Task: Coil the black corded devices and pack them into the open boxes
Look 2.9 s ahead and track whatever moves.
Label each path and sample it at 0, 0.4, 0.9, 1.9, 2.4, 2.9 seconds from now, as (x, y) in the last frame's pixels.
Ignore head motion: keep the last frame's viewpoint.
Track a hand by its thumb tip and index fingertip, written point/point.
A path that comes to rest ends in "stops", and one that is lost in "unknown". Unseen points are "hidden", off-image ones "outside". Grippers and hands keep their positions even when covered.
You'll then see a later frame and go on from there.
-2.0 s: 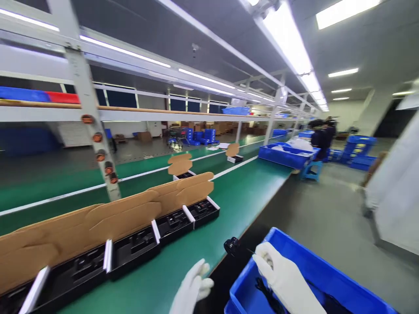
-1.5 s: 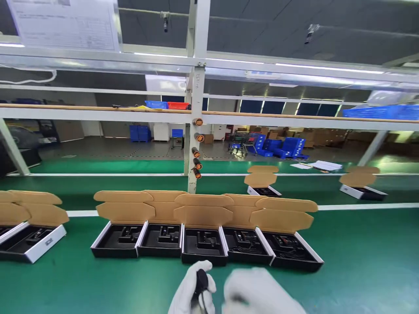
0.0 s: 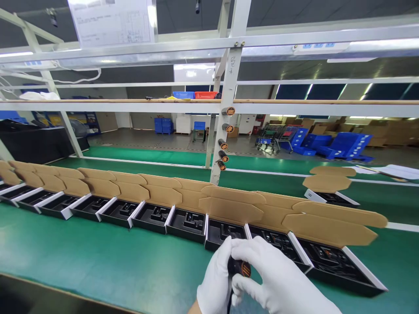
black corded device: (237, 268) (246, 265) (247, 268) (237, 232) (223, 227) (242, 228)
right hand: (237, 274)/(227, 260) (244, 273)/(230, 247) (254, 269)/(237, 246) (243, 233)/(238, 228) (219, 233)/(215, 220) (245, 223)/(239, 218)

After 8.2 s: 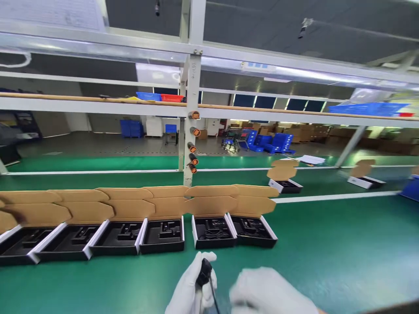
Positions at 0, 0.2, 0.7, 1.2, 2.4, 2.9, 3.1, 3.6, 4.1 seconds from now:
black corded device: (204, 271) (187, 252) (181, 236) (199, 259) (209, 251) (179, 222) (175, 225) (165, 235) (171, 222)
round orange and black disc: hidden hidden (198, 176) (203, 262) (196, 251) hidden hidden hidden hidden
left hand: (201, 248)/(214, 257) (181, 230)/(193, 241) (176, 215)/(188, 227) (197, 224)/(213, 244) (180, 232)/(205, 249) unknown
right hand: (221, 268)/(231, 276) (203, 182)/(208, 184) (196, 180)/(198, 176) (197, 267)/(194, 263) (211, 260)/(207, 237) (186, 220)/(182, 214) (182, 225)/(178, 221) (160, 250)/(155, 231) (179, 216)/(178, 217)

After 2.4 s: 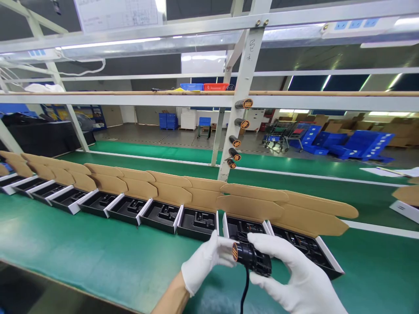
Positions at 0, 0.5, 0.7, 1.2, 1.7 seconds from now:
black corded device: (251, 258) (211, 216) (206, 218) (200, 226) (204, 214)
right hand: (253, 268)/(249, 242) (218, 216)/(215, 209) (213, 220)/(209, 215) (194, 238)/(190, 219) (213, 211)/(211, 211)

